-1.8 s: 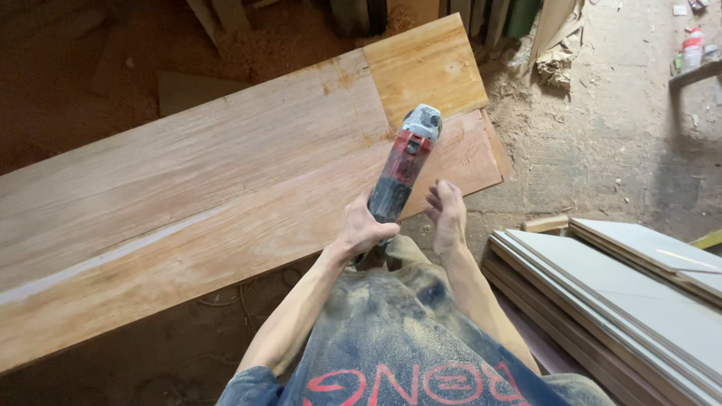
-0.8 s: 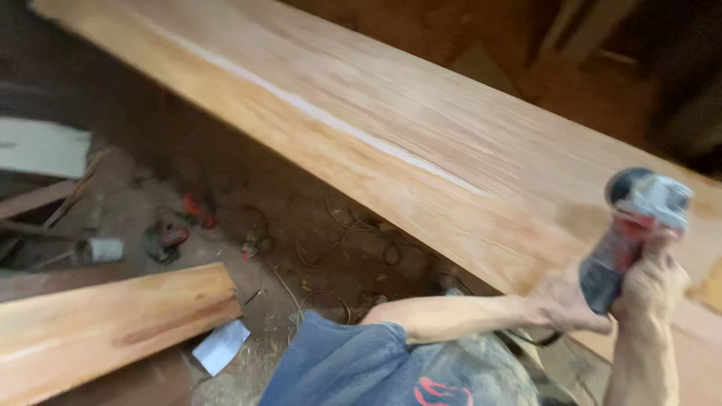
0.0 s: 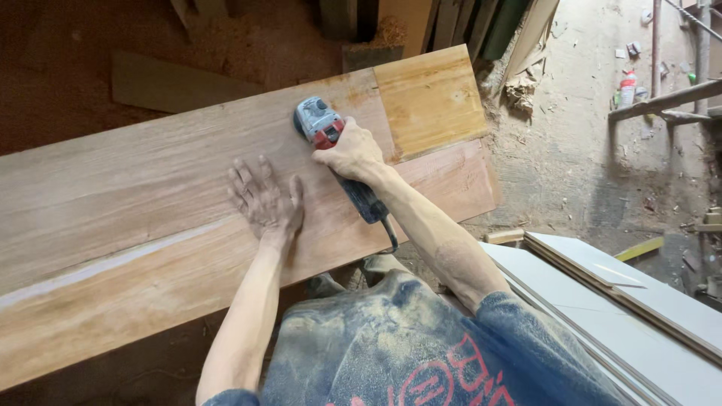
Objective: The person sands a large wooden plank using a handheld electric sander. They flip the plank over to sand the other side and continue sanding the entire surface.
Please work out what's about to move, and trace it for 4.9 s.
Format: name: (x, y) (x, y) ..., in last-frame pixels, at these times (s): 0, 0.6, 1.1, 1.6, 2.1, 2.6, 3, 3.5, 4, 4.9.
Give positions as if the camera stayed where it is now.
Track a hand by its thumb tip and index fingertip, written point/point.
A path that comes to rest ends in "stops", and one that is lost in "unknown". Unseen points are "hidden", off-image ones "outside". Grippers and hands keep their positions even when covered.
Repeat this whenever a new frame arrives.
red and grey electric sander: (338, 156) (434, 99) (335, 118) (418, 92) (386, 105) (453, 97) (487, 107) (374, 176) (489, 150) (437, 189)
left hand: (296, 180)/(259, 156) (298, 183)/(265, 158) (308, 194)/(284, 165) (315, 194)/(299, 165) (313, 194)/(299, 166) (313, 194)/(300, 169) (310, 193)/(297, 164) (311, 191)/(297, 161) (313, 191)/(297, 158) (326, 174)/(296, 140)
right hand: (319, 157)/(347, 128) (411, 94)/(431, 75) (319, 123)/(340, 92) (395, 83)/(420, 65) (365, 102)/(392, 81) (431, 91)/(454, 71) (465, 96)/(474, 88) (357, 180)/(378, 148) (471, 141)/(492, 127) (416, 185)/(441, 164)

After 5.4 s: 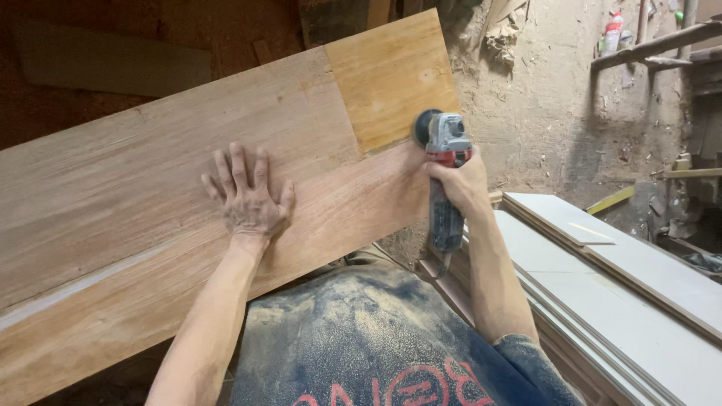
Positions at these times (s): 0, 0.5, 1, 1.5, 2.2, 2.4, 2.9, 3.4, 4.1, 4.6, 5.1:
red and grey electric sander: (448, 175) (425, 166) (453, 127) (442, 116) (439, 98) (461, 88) (307, 123) (389, 89) (409, 89) (446, 83) (418, 152)
right hand: (427, 166)/(454, 149) (404, 162)/(437, 134) (437, 105)/(463, 101) (424, 100)/(447, 91) (417, 87)/(448, 63) (439, 73)/(459, 60) (276, 124)/(307, 79) (358, 85)/(380, 64) (383, 82)/(412, 54) (425, 67)/(442, 54) (394, 146)/(425, 119)

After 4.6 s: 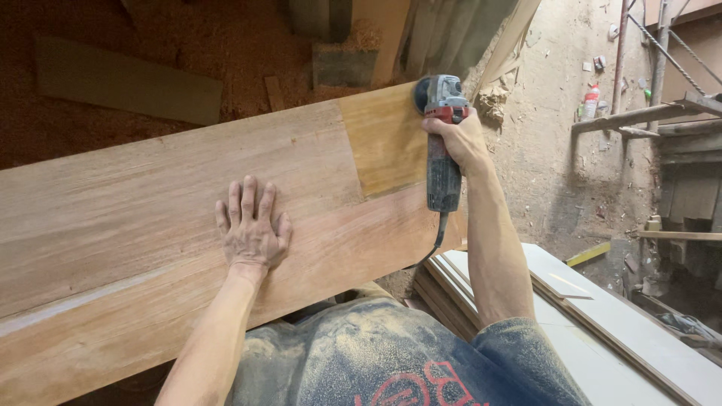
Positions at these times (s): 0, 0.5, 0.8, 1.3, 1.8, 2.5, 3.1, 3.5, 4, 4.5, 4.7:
red and grey electric sander: (443, 140) (414, 200) (370, 241) (458, 217) (413, 202) (420, 170) (431, 151) (454, 147) (371, 251) (441, 237) (382, 265)
left hand: (285, 219)/(270, 186) (284, 218)/(269, 184) (285, 214)/(268, 179) (286, 214)/(268, 179) (287, 217)/(267, 183) (285, 216)/(267, 186) (281, 217)/(265, 189) (280, 218)/(265, 189) (285, 214)/(264, 179) (284, 214)/(262, 176) (286, 213)/(262, 173)
right hand: (426, 124)/(442, 114) (392, 192)/(422, 170) (353, 245)/(377, 206) (442, 209)/(465, 195) (394, 192)/(420, 179) (402, 165)/(427, 149) (411, 145)/(435, 126) (438, 137)/(458, 121) (354, 260)/(372, 219) (424, 232)/(451, 212) (368, 274)/(392, 235)

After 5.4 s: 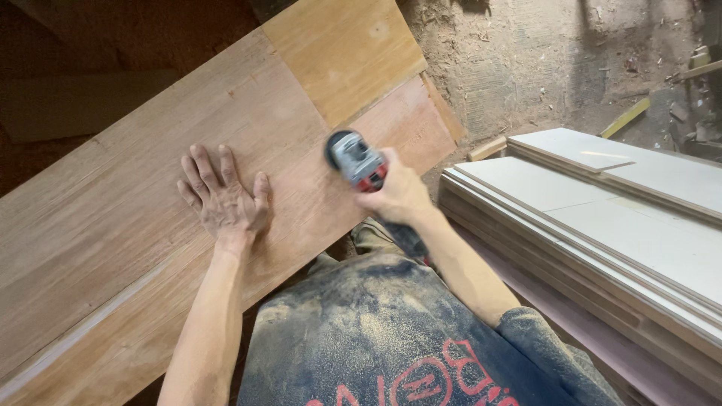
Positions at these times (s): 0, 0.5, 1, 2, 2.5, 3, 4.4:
red and grey electric sander: (376, 188) (434, 135) (378, 189) (431, 190) (416, 201) (386, 201) (451, 207)
right hand: (361, 200)/(379, 157) (413, 140)/(435, 106) (359, 194)/(380, 155) (411, 193)/(435, 166) (397, 204)/(425, 169) (369, 211)/(392, 169) (432, 204)/(457, 180)

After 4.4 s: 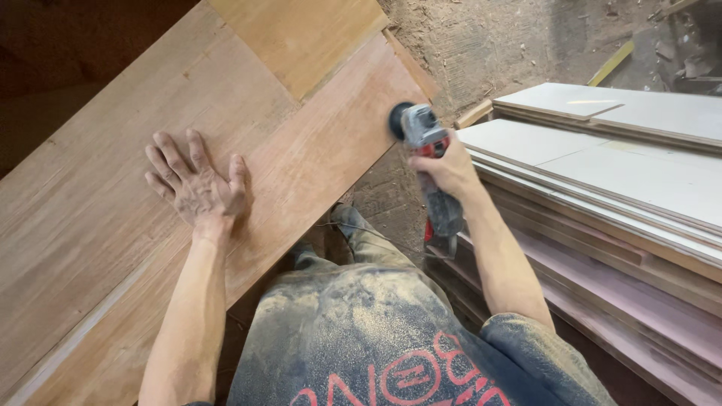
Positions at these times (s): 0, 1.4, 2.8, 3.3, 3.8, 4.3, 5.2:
red and grey electric sander: (432, 165) (437, 141) (279, 261) (324, 190) (325, 172) (266, 203) (175, 219)
left hand: (239, 160)/(189, 130) (241, 161)/(188, 128) (195, 236)/(165, 210) (191, 237)/(160, 211) (194, 238)/(157, 218) (193, 239)/(156, 219) (184, 236)/(125, 238)
right hand: (412, 164)/(434, 137) (418, 133)/(434, 117) (264, 276)/(273, 224) (300, 195)/(319, 161) (298, 176)/(313, 140) (245, 216)/(258, 171) (147, 242)/(156, 189)

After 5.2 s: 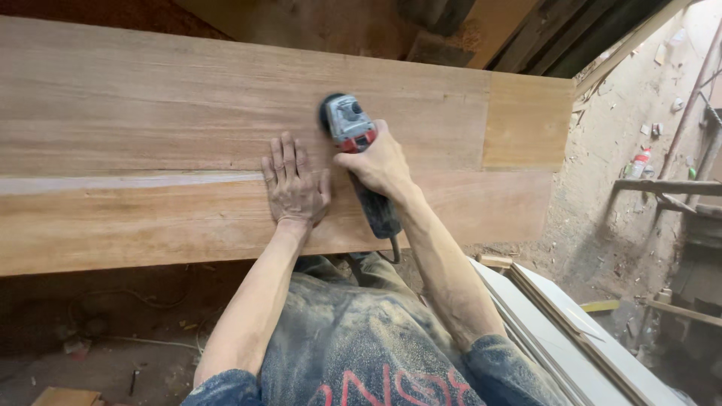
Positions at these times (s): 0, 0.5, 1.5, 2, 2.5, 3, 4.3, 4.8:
red and grey electric sander: (363, 161) (459, 124) (346, 100) (315, 99) (494, 134) (454, 142) (473, 215) (412, 211)
left hand: (326, 172)/(296, 138) (322, 173)/(295, 140) (266, 153)/(238, 116) (282, 171)/(272, 129) (280, 168)/(277, 134) (280, 165)/(274, 127) (283, 158)/(266, 110) (328, 169)/(309, 122)
right hand: (339, 159)/(367, 132) (441, 112)/(454, 101) (317, 88)/(352, 69) (293, 91)/(328, 64) (478, 119)/(490, 110) (439, 125)/(461, 115) (463, 195)/(478, 187) (397, 204)/(430, 183)

